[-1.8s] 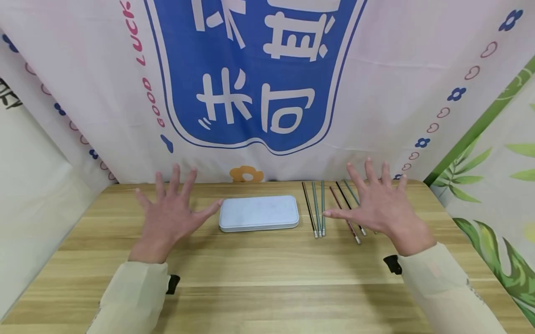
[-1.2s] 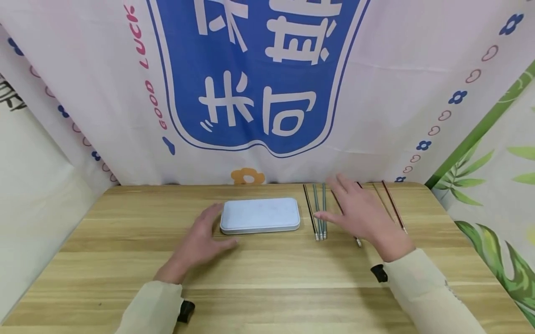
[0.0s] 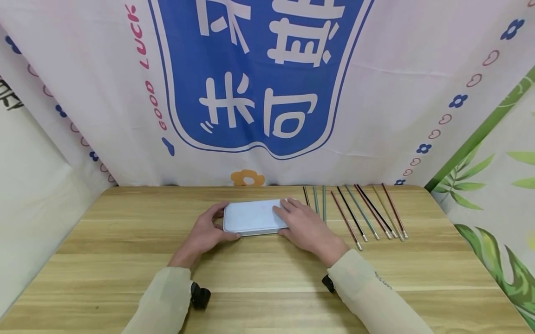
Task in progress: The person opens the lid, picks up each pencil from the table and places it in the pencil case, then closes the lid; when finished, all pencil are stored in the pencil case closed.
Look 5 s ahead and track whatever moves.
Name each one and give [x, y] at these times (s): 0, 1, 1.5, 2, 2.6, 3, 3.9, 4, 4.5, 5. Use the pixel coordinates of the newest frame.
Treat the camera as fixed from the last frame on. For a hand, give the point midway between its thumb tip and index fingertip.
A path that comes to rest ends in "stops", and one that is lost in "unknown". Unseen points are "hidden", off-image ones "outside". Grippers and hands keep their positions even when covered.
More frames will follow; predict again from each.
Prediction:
right hand: [269, 219] [253, 222] [245, 220] [253, 221] [283, 213] stops

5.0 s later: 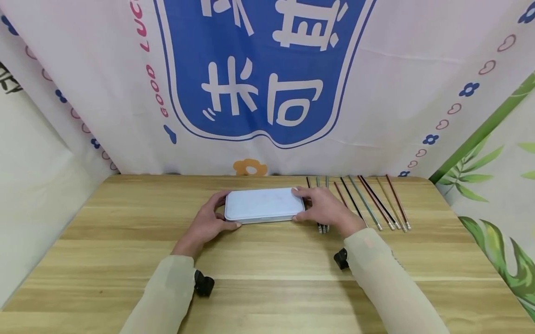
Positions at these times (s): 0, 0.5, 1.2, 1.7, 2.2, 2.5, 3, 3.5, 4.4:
light blue pencil case: [265, 205] [264, 206] [263, 194] stops
right hand: [285, 203] [286, 192] [288, 181] [296, 177] [349, 194] [377, 204] [400, 214] [399, 221] [400, 222]

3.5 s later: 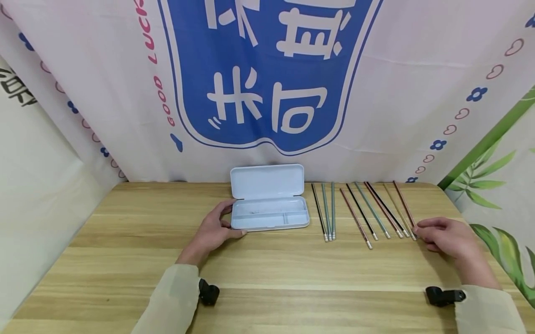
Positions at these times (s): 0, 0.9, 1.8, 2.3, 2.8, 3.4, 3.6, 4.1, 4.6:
red pencil: [406, 208] [416, 209] [427, 206] [439, 206] [425, 195] [395, 193] [377, 193] [327, 196] [293, 203]
right hand: [407, 227] [408, 229] [414, 226] [425, 224] [415, 216] [390, 214] [379, 214] [343, 206] [310, 203]

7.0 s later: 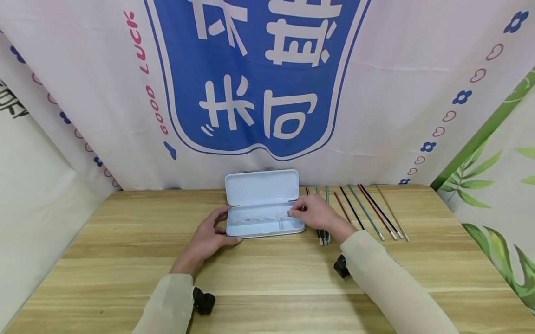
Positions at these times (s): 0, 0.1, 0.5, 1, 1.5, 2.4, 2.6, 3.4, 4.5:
right hand: [282, 213] [283, 213] [289, 207] [320, 217] [351, 229] [401, 236] stops

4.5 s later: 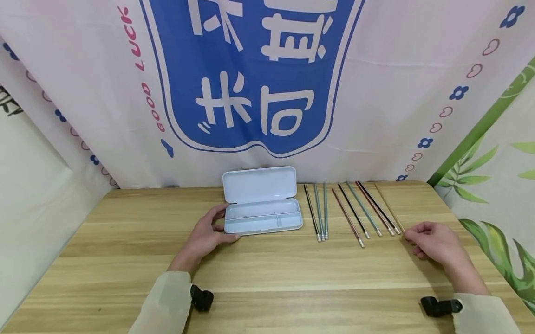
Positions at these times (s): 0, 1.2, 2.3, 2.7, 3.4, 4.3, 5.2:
yellow pencil: [390, 209] [401, 211] [371, 199] [340, 198] [293, 210] [268, 213] [259, 214]
right hand: [399, 233] [408, 231] [387, 220] [360, 214] [318, 206] [292, 202] [282, 204]

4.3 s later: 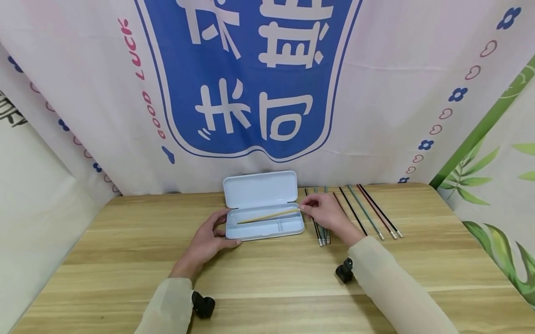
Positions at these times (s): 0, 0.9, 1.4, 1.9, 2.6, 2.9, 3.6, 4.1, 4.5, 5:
right hand: [293, 206] [283, 208] [282, 214] [283, 213] [313, 208] [336, 221] [380, 228] [389, 230] stops

